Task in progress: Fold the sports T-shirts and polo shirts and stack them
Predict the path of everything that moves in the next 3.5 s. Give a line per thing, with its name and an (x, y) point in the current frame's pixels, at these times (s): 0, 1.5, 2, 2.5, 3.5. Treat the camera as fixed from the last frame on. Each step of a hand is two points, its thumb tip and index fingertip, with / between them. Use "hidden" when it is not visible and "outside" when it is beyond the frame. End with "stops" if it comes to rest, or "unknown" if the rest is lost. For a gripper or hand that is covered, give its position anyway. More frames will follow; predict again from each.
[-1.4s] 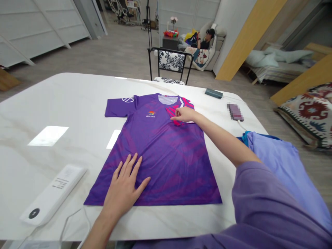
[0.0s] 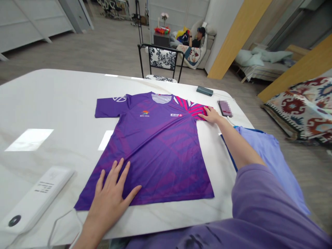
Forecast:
purple jersey with pink striped sleeve: (153, 145) (137, 152) (134, 160) (170, 157) (166, 155)
left hand: (138, 184)/(131, 162) (89, 211)/(86, 215) (101, 226)/(101, 227) (149, 200)/(152, 189) (150, 199)/(149, 177)
right hand: (197, 114)/(204, 106) (88, 109)/(95, 106) (114, 76)/(119, 81) unknown

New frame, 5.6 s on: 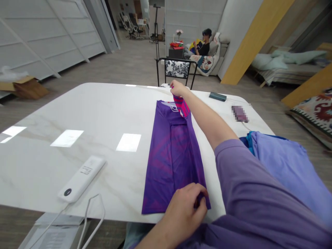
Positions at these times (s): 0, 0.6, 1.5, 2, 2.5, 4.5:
purple jersey with pink striped sleeve: (175, 152) (171, 151) (176, 156) (180, 171) (191, 200) (286, 174)
left hand: (203, 203)/(209, 199) (165, 141)/(167, 137) (170, 185)/(169, 169) (143, 245)/(164, 243) (158, 175)/(158, 171) (276, 143)/(267, 123)

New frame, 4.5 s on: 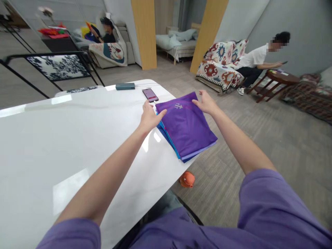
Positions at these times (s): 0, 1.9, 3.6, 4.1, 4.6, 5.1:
purple jersey with pink striped sleeve: (186, 127) (182, 130) (182, 130) (182, 130) (172, 140) (82, 202)
right hand: (190, 99)/(196, 90) (155, 95)/(152, 94) (154, 94)/(154, 91) (176, 102)/(181, 97) (134, 102)/(139, 97) outside

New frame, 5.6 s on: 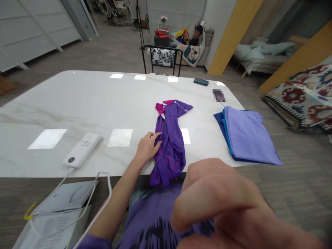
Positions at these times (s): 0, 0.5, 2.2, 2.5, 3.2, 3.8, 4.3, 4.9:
purple jersey with pink striped sleeve: (170, 142) (168, 150) (203, 140) (190, 135) (172, 131) (171, 133) (167, 140) (167, 144)
left hand: (161, 141)/(162, 133) (149, 153)/(148, 148) (162, 111)/(169, 111) (40, 75)/(58, 57) (135, 100)/(127, 97) (154, 126)/(150, 116) (153, 123)/(147, 114) (154, 122)/(148, 114)
right hand: outside (164, 135)/(159, 127) (307, 63)/(282, 60) unknown

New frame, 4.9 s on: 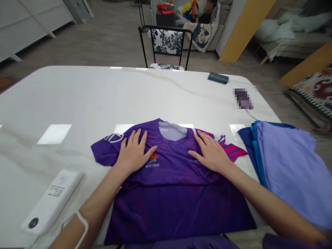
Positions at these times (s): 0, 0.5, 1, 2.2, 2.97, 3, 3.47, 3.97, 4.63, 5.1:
purple jersey with pink striped sleeve: (174, 183) (174, 157) (174, 180) (170, 162) stops
lavender Li-Ning T-shirt: (293, 169) (293, 169) (293, 169) (293, 169) (293, 169) (293, 169) (293, 169) (282, 177) (263, 168) (256, 111)
left hand: (155, 148)/(147, 132) (161, 116)/(154, 104) (155, 141)/(156, 124) (141, 117)/(130, 110) (153, 135)/(142, 119) (154, 140)/(144, 122) (146, 187)/(139, 165) (172, 225)/(173, 195) (214, 222)/(205, 180) unknown
right hand: (191, 151)/(195, 132) (202, 102)/(207, 99) (186, 150)/(184, 146) (205, 116)/(218, 107) (204, 132)/(217, 116) (202, 136)/(213, 117) (252, 174)/(268, 154) (287, 229)/(277, 213) outside unknown

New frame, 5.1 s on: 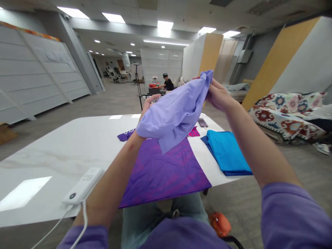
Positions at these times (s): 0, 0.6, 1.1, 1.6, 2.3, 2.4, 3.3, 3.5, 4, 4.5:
lavender Li-Ning T-shirt: (175, 114) (162, 131) (153, 124) (165, 114) (162, 96) (162, 104) (160, 156) (158, 158) (158, 154) (158, 151)
right hand: (201, 78)/(194, 81) (162, 107)/(168, 85) (156, 74)/(163, 65) (203, 9)/(196, 7) unknown

